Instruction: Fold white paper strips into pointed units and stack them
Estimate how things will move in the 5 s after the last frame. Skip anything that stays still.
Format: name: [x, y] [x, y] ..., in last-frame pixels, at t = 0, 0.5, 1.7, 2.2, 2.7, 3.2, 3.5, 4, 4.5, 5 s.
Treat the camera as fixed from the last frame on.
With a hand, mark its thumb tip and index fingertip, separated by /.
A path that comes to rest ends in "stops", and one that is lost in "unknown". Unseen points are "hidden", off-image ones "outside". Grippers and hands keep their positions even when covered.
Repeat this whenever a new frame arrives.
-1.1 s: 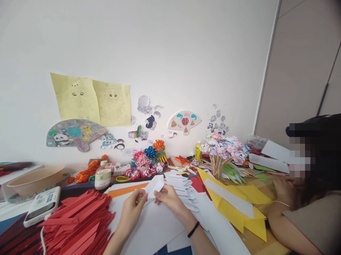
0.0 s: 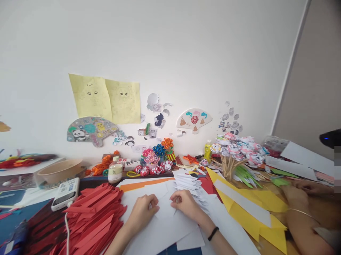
left hand: [155, 207]/[156, 208] [157, 206]/[158, 206] [158, 205]/[162, 208] [161, 210]/[158, 215] [161, 213]/[156, 217] [155, 208]/[158, 212] [154, 207]/[158, 214] [156, 207]/[157, 208] [158, 203]/[157, 208] [156, 202]/[154, 206]
right hand: [172, 204]/[169, 201] [172, 206]/[169, 202] [172, 203]/[169, 208] [171, 204]/[172, 211] [171, 204]/[172, 214] [176, 202]/[171, 209] [183, 204]/[171, 206] [173, 203]/[170, 202] [170, 200]/[172, 208] [172, 198]/[171, 203]

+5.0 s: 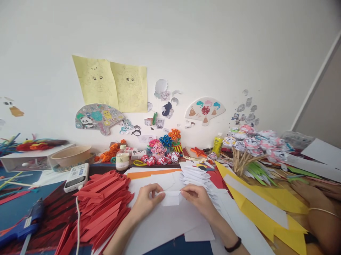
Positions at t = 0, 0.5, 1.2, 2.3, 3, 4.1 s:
white paper strip: [172, 198] [174, 202] [175, 202] [175, 197] [173, 204] [176, 206]
left hand: [165, 193]/[163, 197] [172, 199]/[171, 202] [174, 199]/[175, 203] [171, 192]/[169, 196] [166, 201]/[164, 205] [167, 212]/[167, 203]
right hand: [182, 191]/[180, 196] [177, 198]/[175, 201] [178, 197]/[179, 205] [173, 207]/[180, 208] [181, 203]/[178, 200] [187, 211]/[177, 198]

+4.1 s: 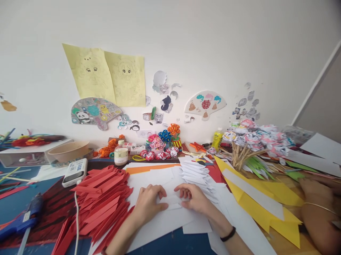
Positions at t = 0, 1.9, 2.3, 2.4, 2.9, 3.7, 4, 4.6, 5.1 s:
left hand: [165, 205]/[165, 197] [165, 199]/[166, 204] [169, 203]/[168, 203] [169, 206]/[168, 204] [170, 204]/[164, 208] [169, 207]/[163, 211] [167, 208]/[163, 212] [164, 205]/[164, 202] [167, 199]/[170, 198]
right hand: [185, 204]/[175, 191] [176, 199]/[174, 203] [177, 199]/[175, 204] [176, 200]/[174, 203] [175, 199]/[176, 204] [176, 200]/[176, 207] [178, 201]/[175, 204] [172, 206]/[172, 202] [174, 198]/[175, 200]

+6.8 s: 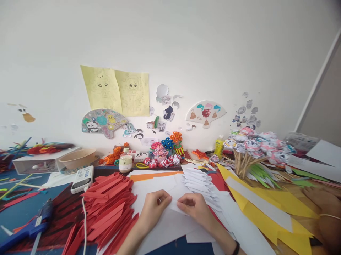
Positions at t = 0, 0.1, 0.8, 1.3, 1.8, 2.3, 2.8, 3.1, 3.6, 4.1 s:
white paper strip: [175, 205] [174, 205] [176, 208] [177, 209] [177, 207] [179, 207] [174, 208] [175, 210] [174, 201] [173, 195]
left hand: [172, 195]/[171, 203] [170, 195]/[170, 203] [169, 206]/[171, 211] [168, 213]/[168, 218] [168, 207]/[168, 211] [172, 204]/[172, 208] [174, 207]/[175, 210] [173, 209]/[175, 215] [169, 195]/[170, 203] [164, 189]/[164, 191]
right hand: [178, 203]/[177, 206] [178, 202]/[177, 205] [184, 205]/[180, 207] [189, 207]/[182, 213] [187, 206]/[184, 210] [193, 209]/[189, 212] [179, 211]/[181, 215] [178, 211]/[178, 217] [181, 202]/[179, 207] [183, 199]/[181, 195]

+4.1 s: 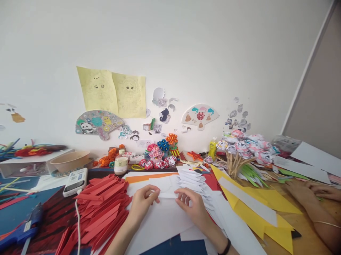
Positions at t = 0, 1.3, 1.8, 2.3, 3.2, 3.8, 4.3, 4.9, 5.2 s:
white paper strip: [167, 195] [195, 178] [193, 178] hidden hidden hidden hidden hidden hidden
left hand: [159, 190]/[159, 192] [156, 186]/[156, 189] [158, 191]/[157, 193] [158, 193]/[157, 195] [157, 193]/[158, 196] [157, 192]/[154, 190] [156, 194]/[152, 191] [156, 185]/[158, 183] [159, 183]/[160, 183]
right hand: [177, 199]/[175, 195] [203, 178]/[201, 178] [205, 179]/[202, 177] [172, 181]/[166, 179] [173, 189]/[166, 188] [174, 188]/[167, 187] [172, 188]/[166, 183] [168, 183]/[168, 175] [168, 181]/[167, 184]

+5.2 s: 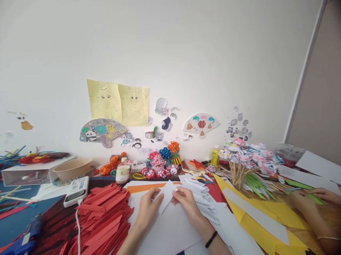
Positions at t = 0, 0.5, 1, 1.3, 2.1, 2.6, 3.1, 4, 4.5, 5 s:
white paper strip: [167, 193] [172, 192] [172, 190] [169, 194] [168, 200] [168, 200] [167, 209] [169, 211] [170, 208] [171, 204]
left hand: [162, 193]/[163, 193] [160, 202]/[171, 190] [166, 202]/[172, 191] [167, 195]/[167, 192] [168, 195]/[167, 200] [169, 194]/[170, 200] [166, 193]/[166, 197] [169, 195]/[168, 203] [170, 197]/[169, 207] [171, 198]/[167, 209]
right hand: [172, 190]/[171, 194] [175, 189]/[173, 192] [174, 188]/[172, 192] [173, 189]/[172, 196] [172, 190]/[172, 200] [172, 191]/[172, 197] [169, 197]/[171, 205] [169, 199]/[171, 205] [171, 195]/[174, 202] [174, 191]/[176, 199]

